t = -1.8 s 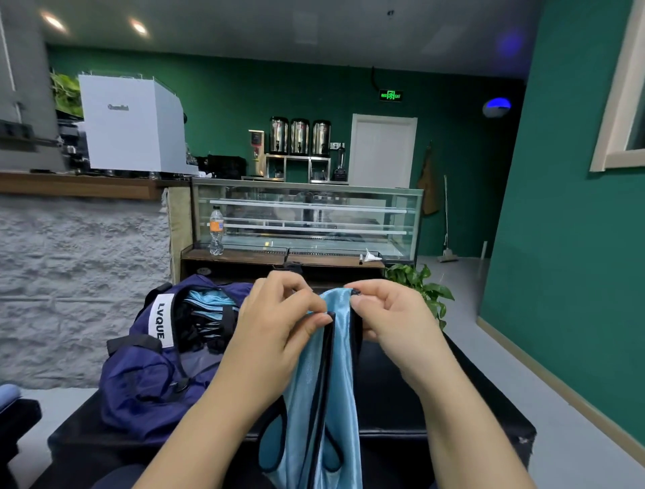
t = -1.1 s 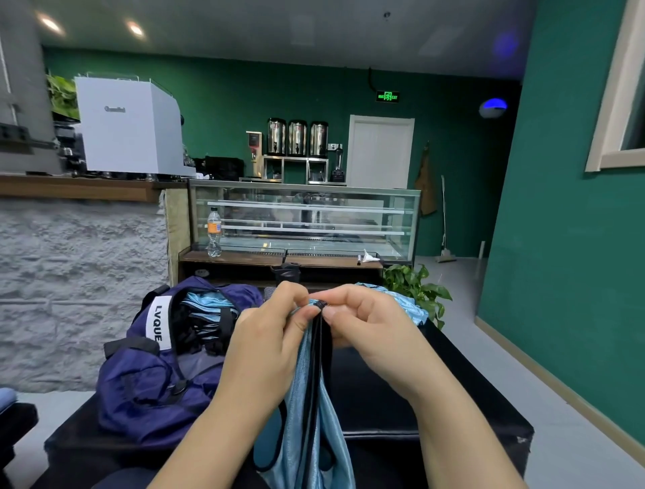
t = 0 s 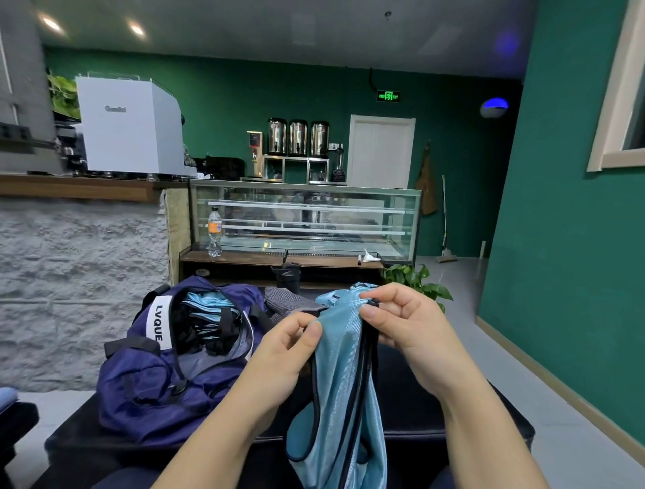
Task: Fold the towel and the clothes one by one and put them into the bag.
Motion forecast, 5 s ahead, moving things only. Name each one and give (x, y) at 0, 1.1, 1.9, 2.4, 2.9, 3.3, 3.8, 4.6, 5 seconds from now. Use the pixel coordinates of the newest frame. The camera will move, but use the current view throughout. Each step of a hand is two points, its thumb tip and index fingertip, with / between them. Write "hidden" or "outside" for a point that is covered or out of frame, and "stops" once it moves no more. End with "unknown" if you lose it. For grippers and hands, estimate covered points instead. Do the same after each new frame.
light blue vest with black trim: (341, 393) (321, 348) (324, 307) (325, 324) (340, 337) (355, 329) (344, 315) (336, 337) (335, 352)
left hand: (325, 321)/(333, 333) (338, 239)/(329, 232) (342, 249)/(344, 251) (316, 265)/(290, 266) (325, 271)/(313, 277) (322, 262)/(327, 247) (312, 276)/(309, 275) (305, 325)/(313, 316) (304, 345)/(310, 335)
right hand: (357, 310)/(357, 299) (357, 230)/(339, 222) (349, 154)/(351, 175) (411, 161)/(402, 175) (421, 173)/(417, 183) (407, 165)/(404, 177) (379, 206)/(378, 214) (365, 269)/(362, 276) (353, 287)/(353, 294)

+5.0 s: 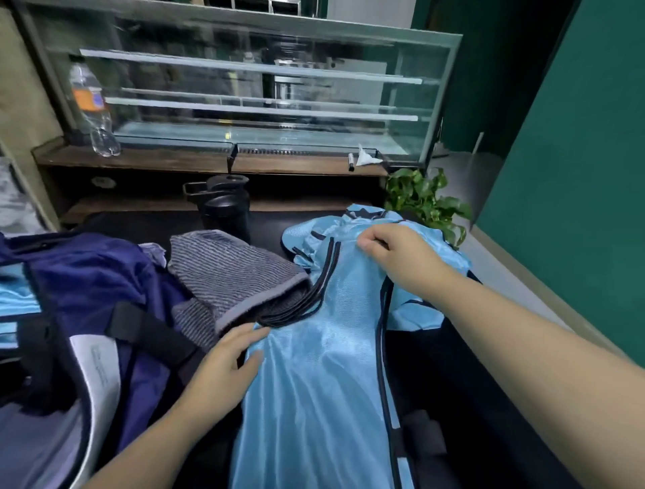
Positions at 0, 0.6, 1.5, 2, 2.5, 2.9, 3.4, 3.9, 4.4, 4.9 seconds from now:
light blue vest with black trim: (322, 378) (316, 435) (316, 442) (341, 423) (347, 425) outside outside outside outside outside
left hand: (259, 351)/(270, 328) (265, 350)/(271, 332) (272, 339)/(258, 345) (286, 303)/(280, 303) (292, 301)/(303, 306) (293, 426)/(302, 405) (387, 488)/(393, 441) outside/(424, 445) outside/(424, 458) outside/(403, 484)
right hand: (358, 238)/(359, 253) (351, 361)/(353, 351) (363, 364)/(386, 366) (395, 341)/(413, 339) (410, 331)/(419, 325) (441, 386)/(437, 365) (445, 448)/(448, 418) (485, 395)/(492, 401) outside outside

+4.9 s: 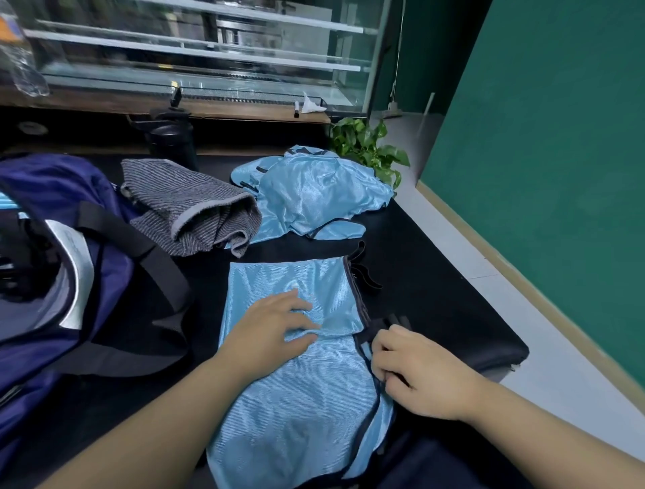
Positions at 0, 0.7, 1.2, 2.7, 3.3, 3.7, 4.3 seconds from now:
light blue vest with black trim: (307, 368) (312, 373) (313, 370) (305, 364) (304, 354) (304, 351) (305, 325)
left hand: (316, 337)/(321, 325) (327, 328)/(325, 330) (319, 342)/(325, 331) (284, 290)/(291, 279) (261, 267)/(249, 269) (256, 273)/(248, 271) (252, 273)/(244, 271)
right hand: (380, 373)/(385, 381) (372, 352)/(389, 361) (368, 339)/(383, 331) (339, 274)/(335, 271) (338, 277)/(343, 269) (342, 282)/(345, 268) (374, 273)/(371, 252)

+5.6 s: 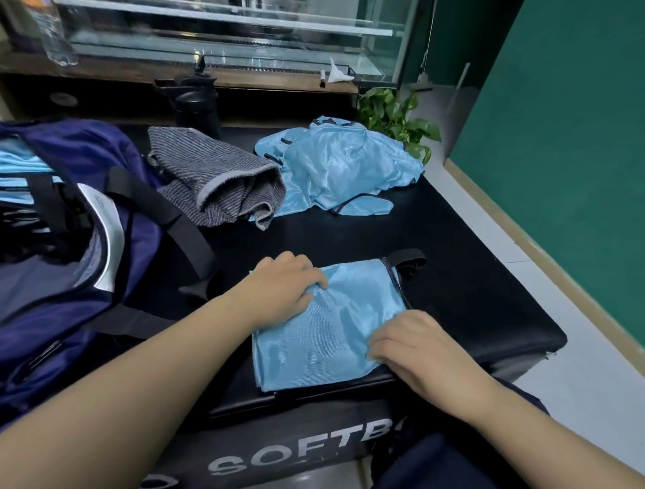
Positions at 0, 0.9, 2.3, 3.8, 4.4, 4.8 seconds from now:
light blue vest with black trim: (328, 325) (324, 304) (316, 296) (261, 308) (102, 258) (32, 261)
left hand: (314, 288)/(327, 281) (289, 360)/(312, 326) (274, 273)/(280, 286) (236, 268)/(218, 251) (25, 286)/(37, 267) outside
right hand: (378, 350)/(369, 354) (372, 354)/(367, 329) (357, 306)/(357, 293) (224, 263)/(233, 249) (105, 217)/(123, 230) (49, 253)/(41, 230)

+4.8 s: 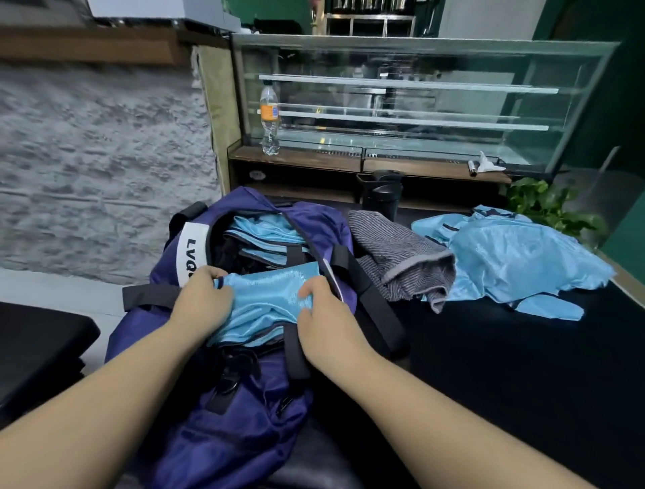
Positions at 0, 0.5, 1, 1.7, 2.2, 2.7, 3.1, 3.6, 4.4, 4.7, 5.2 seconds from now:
light blue vest with black trim: (264, 305) (268, 308) (245, 310) (264, 318) (270, 323) (257, 322) stops
light blue vest with black trim: (519, 262) (519, 262) (519, 262) (519, 262) (519, 262) (519, 262) (519, 262) (519, 262) (536, 276) (542, 299) (580, 368)
left hand: (225, 287)/(231, 285) (247, 295)/(224, 286) (197, 378)/(169, 358) (254, 348)/(273, 313) (279, 354)/(294, 327) (302, 319)/(321, 306) (427, 334)/(432, 296) (442, 365)/(444, 353) (432, 350)/(426, 336) (435, 360)/(425, 334) (540, 461)/(535, 419)
right hand: (307, 309)/(301, 289) (294, 323)/(281, 315) (277, 316)/(274, 314) (294, 344)/(291, 329) (306, 409)/(309, 373) (317, 353)/(298, 324) (434, 319)/(429, 294) (490, 291)/(515, 267) (507, 306)/(510, 311) (513, 357)/(518, 373) (504, 465)/outside

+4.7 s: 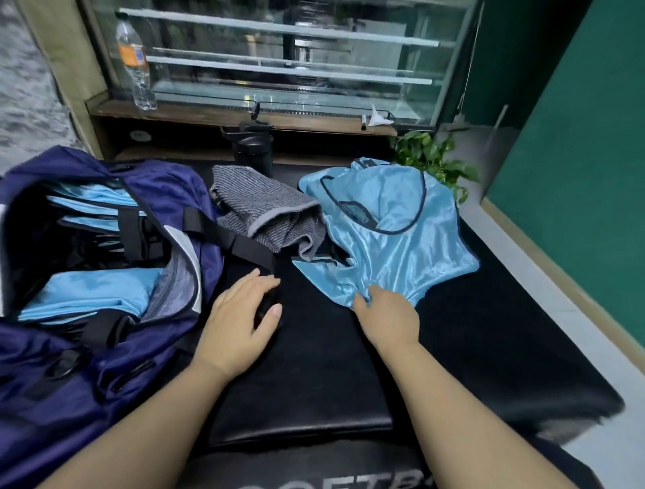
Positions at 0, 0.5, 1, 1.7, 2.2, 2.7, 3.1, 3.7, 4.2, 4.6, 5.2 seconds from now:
light blue vest with black trim: (388, 237) (386, 290) (316, 452) (304, 423) outside (294, 487) outside outside outside outside outside
left hand: (277, 303)/(279, 282) (325, 372)/(336, 339) (224, 372)/(210, 440) (240, 400)/(212, 432) (279, 453)/(261, 478) (291, 400)/(272, 406) (296, 398)/(333, 406) (237, 372)/(209, 366) (285, 400)/(280, 370) (294, 422)/(304, 455) (297, 458)/(282, 479)
right hand: (360, 291)/(366, 304) (318, 382)/(336, 405) (304, 406)/(293, 420) (421, 365)/(409, 335) (302, 374)/(287, 390) (323, 406)/(319, 344) (356, 409)/(345, 340) (339, 388)/(340, 375) (382, 389)/(376, 327) (362, 412)/(365, 372) (374, 428)/(385, 451)

